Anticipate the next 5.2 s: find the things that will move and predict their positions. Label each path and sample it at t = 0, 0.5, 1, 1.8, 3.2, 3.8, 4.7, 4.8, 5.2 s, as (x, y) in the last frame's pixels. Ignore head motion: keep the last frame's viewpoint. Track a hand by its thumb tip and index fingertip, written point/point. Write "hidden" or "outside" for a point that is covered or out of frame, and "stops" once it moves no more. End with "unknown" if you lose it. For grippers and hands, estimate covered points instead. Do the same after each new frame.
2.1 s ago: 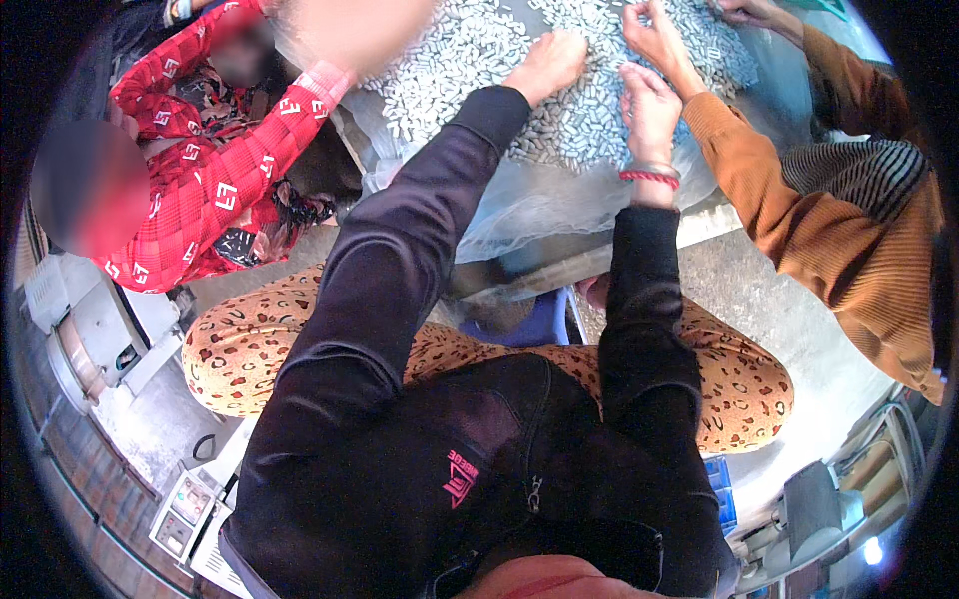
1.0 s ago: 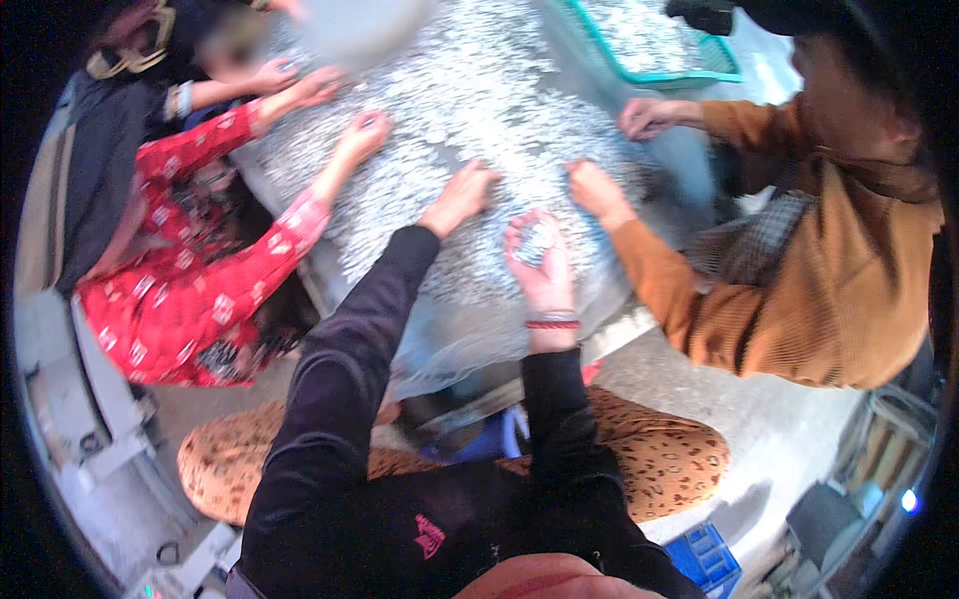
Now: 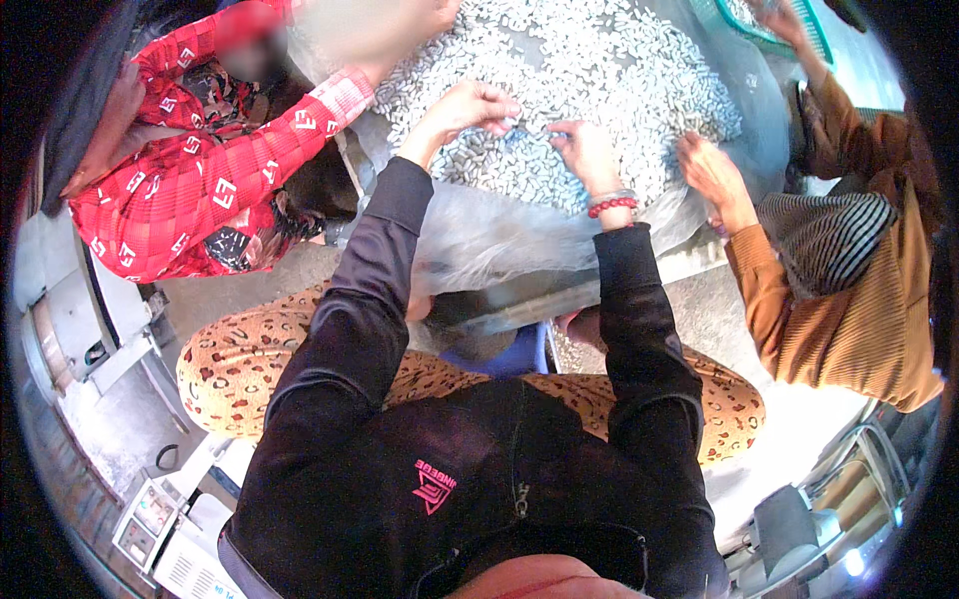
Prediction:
left hand: (518, 108)/(518, 112) (492, 86)/(483, 102) (488, 85)/(489, 90) (530, 146)/(531, 128) (522, 116)/(521, 101) (465, 75)/(464, 69) (537, 109)/(529, 107) (524, 94)/(517, 92) (493, 78)/(495, 61)
right hand: (557, 137)/(550, 126) (593, 147)/(593, 129) (596, 112)/(599, 94) (579, 156)/(585, 139) (605, 99)/(617, 99) (614, 96)/(610, 116) (596, 96)/(601, 86) (586, 105)/(588, 102) (577, 136)/(577, 135)

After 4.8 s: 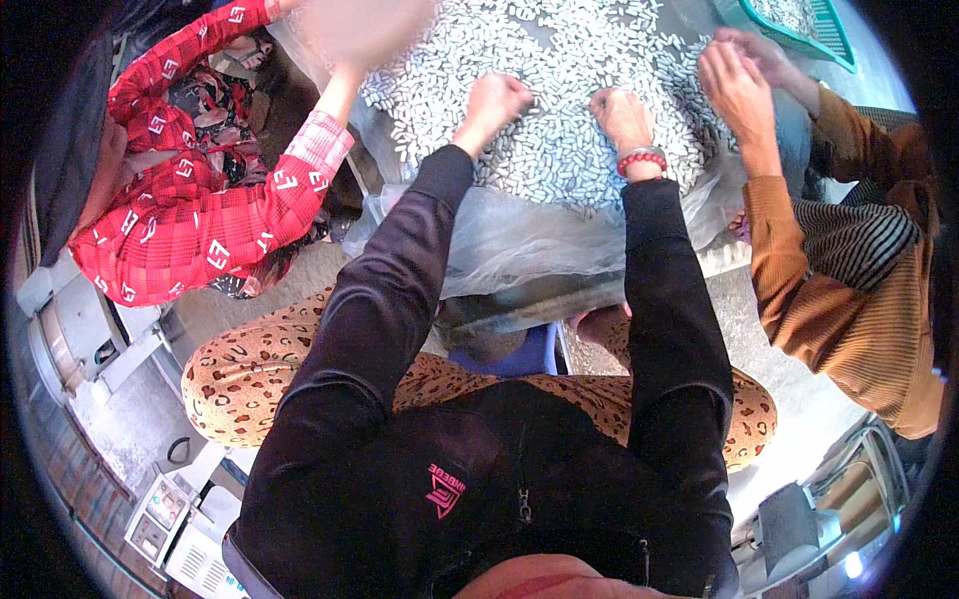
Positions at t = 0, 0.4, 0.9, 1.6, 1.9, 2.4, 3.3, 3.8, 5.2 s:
left hand: (529, 97)/(522, 94) (496, 80)/(497, 62) (475, 78)/(471, 70) (488, 99)/(480, 95) (496, 27)/(494, 50) (554, 47)/(537, 41) (576, 44)/(562, 35) (495, 49)/(496, 57) (535, 67)/(530, 80)
right hand: (594, 109)/(597, 105) (585, 143)/(585, 142) (584, 108)/(586, 108) (587, 126)/(603, 131) (583, 150)/(605, 148) (607, 113)/(608, 121) (630, 125)/(619, 117) (598, 26)/(609, 24) (589, 125)/(592, 131)

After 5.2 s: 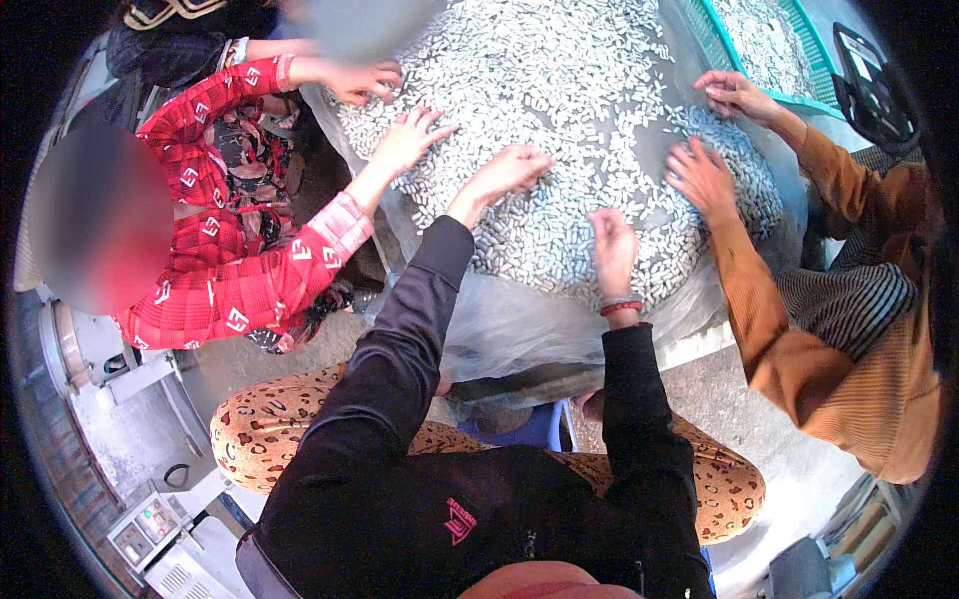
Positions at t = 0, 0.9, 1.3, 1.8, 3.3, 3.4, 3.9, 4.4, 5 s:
handful of white capsules: hidden (601, 260) (606, 278) (611, 248) hidden (643, 259) (643, 348) (636, 316) (642, 321)
small bunch of white capsules: hidden hidden hidden hidden hidden hidden hidden (488, 208) (480, 226)
left hand: (542, 157)/(538, 168) (592, 262)/(596, 247) (547, 122)/(548, 109) (593, 151)/(594, 125) (511, 216)/(506, 195) (500, 206)/(498, 189) (533, 209)/(526, 198) (497, 195)/(502, 196) (479, 206)/(489, 212)
right hand: (594, 215)/(597, 220) (610, 230)/(594, 214) (621, 236)/(617, 262) (623, 209)/(609, 222) (631, 223)/(633, 224) (640, 232)/(638, 234) (654, 304)/(644, 327) (645, 272)/(630, 288) (653, 280)/(640, 294)

